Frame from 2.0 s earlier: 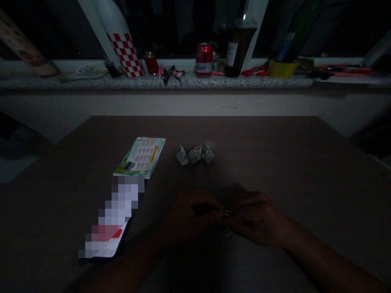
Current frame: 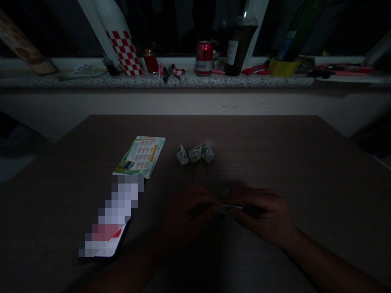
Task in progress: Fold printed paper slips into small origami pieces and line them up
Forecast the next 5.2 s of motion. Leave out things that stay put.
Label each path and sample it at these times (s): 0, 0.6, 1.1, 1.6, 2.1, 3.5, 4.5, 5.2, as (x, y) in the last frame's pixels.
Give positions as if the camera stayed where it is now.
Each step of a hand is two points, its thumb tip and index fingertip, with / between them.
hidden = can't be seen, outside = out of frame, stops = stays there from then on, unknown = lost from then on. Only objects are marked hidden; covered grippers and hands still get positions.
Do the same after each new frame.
folded printed paper slip: (227, 208) (227, 206) (222, 202) (222, 201) (222, 200) (218, 197) (221, 199) (221, 200)
left hand: (219, 209)/(223, 209) (217, 208)/(224, 207) (216, 209)/(225, 205) (213, 206)/(220, 202) (213, 206)/(221, 204) (213, 209)/(214, 213) (217, 210)/(222, 214) (216, 209)/(222, 212)
right hand: (230, 211)/(226, 208) (230, 212)/(226, 207) (232, 211)/(227, 209) (234, 207)/(230, 204) (239, 208)/(232, 207) (233, 218)/(224, 217) (232, 214)/(226, 210) (235, 213)/(228, 212)

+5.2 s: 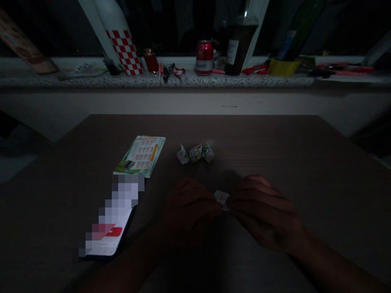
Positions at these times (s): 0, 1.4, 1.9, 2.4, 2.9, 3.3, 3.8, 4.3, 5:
left hand: (217, 209)/(222, 211) (215, 206)/(220, 209) (213, 206)/(218, 207) (212, 204)/(215, 205) (213, 205)/(216, 206) (212, 204)/(215, 206) (208, 202)/(212, 201) (207, 201)/(210, 200) (209, 203)/(213, 196)
right hand: (236, 213)/(228, 211) (235, 206)/(231, 204) (235, 205)/(232, 203) (236, 203)/(231, 200) (236, 202)/(231, 200) (239, 201)/(233, 199) stops

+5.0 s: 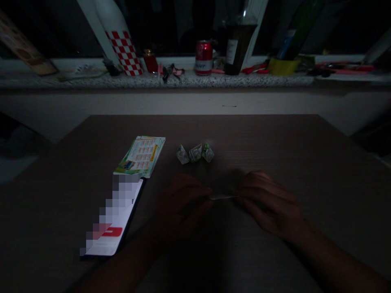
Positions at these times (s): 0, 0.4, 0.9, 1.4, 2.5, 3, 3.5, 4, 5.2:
folded printed paper slip: (223, 197) (223, 197) (224, 204) (224, 205) (227, 207) (224, 200) (222, 195) (218, 187) (224, 202)
left hand: (209, 202)/(212, 195) (211, 202)/(213, 202) (221, 212)/(225, 213) (223, 214)/(225, 217) (220, 215)/(224, 221) (209, 208)/(214, 211) (208, 205)/(213, 205) (218, 213)/(224, 210) (218, 208)/(222, 208)
right hand: (240, 200)/(235, 198) (239, 200)/(236, 198) (232, 214)/(231, 213) (234, 215)/(231, 217) (237, 211)/(239, 217) (245, 202)/(247, 208) (240, 203)/(237, 202) (227, 214)/(219, 196) (232, 209)/(229, 208)

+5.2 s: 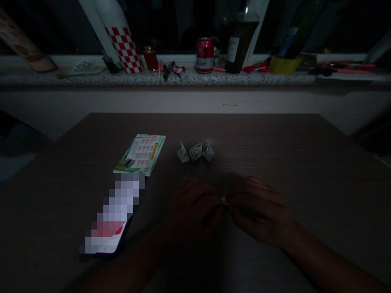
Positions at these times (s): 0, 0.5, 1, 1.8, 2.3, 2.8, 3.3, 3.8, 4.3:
folded printed paper slip: (224, 200) (223, 202) (222, 205) (222, 202) (222, 199) (224, 195) (226, 194) (220, 199) (223, 191)
left hand: (218, 206)/(222, 207) (220, 211)/(225, 213) (215, 209)/(221, 212) (212, 207)/(218, 209) (213, 209)/(219, 209) (217, 210)/(223, 208) (219, 215)/(224, 209) (212, 213)/(227, 186) (209, 203)/(220, 194)
right hand: (232, 208)/(229, 207) (231, 212)/(227, 212) (232, 209)/(228, 209) (236, 207)/(230, 205) (235, 206)/(229, 203) (235, 203)/(230, 199) (234, 202)/(229, 201) (232, 206)/(226, 206) (238, 202)/(233, 201)

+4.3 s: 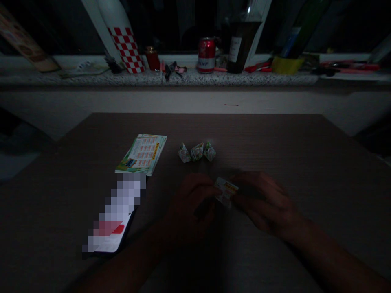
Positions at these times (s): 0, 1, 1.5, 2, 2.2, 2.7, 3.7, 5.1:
folded printed paper slip: (225, 191) (228, 200) (228, 198) (226, 199) (225, 201) (224, 200) (223, 197) (224, 195)
left hand: (211, 203)/(222, 195) (222, 215)/(222, 222) (219, 221)/(226, 218) (216, 221)/(226, 219) (214, 219)/(226, 217) (216, 219)/(224, 217) (217, 200)/(214, 201) (215, 194)/(211, 198)
right hand: (240, 202)/(235, 201) (239, 205)/(233, 206) (237, 212)/(229, 205) (231, 205)/(226, 199) (232, 206)/(226, 199) (234, 208)/(227, 202) (233, 209)/(231, 211) (232, 209)/(229, 210)

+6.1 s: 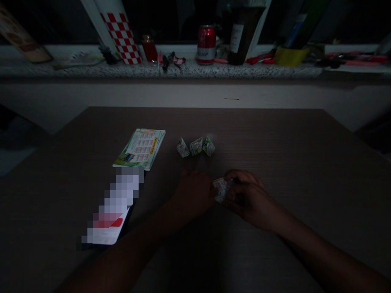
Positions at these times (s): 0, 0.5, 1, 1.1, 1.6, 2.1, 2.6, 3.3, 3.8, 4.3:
left hand: (215, 188)/(210, 192) (214, 188)/(210, 193) (216, 188)/(210, 193) (215, 188)/(210, 192) (216, 187)/(210, 192) (215, 188)/(209, 193) (222, 200)/(211, 193) (211, 195)/(208, 192) (201, 191)/(202, 191) (213, 202)/(218, 194)
right hand: (228, 201)/(229, 204) (226, 201)/(218, 189) stops

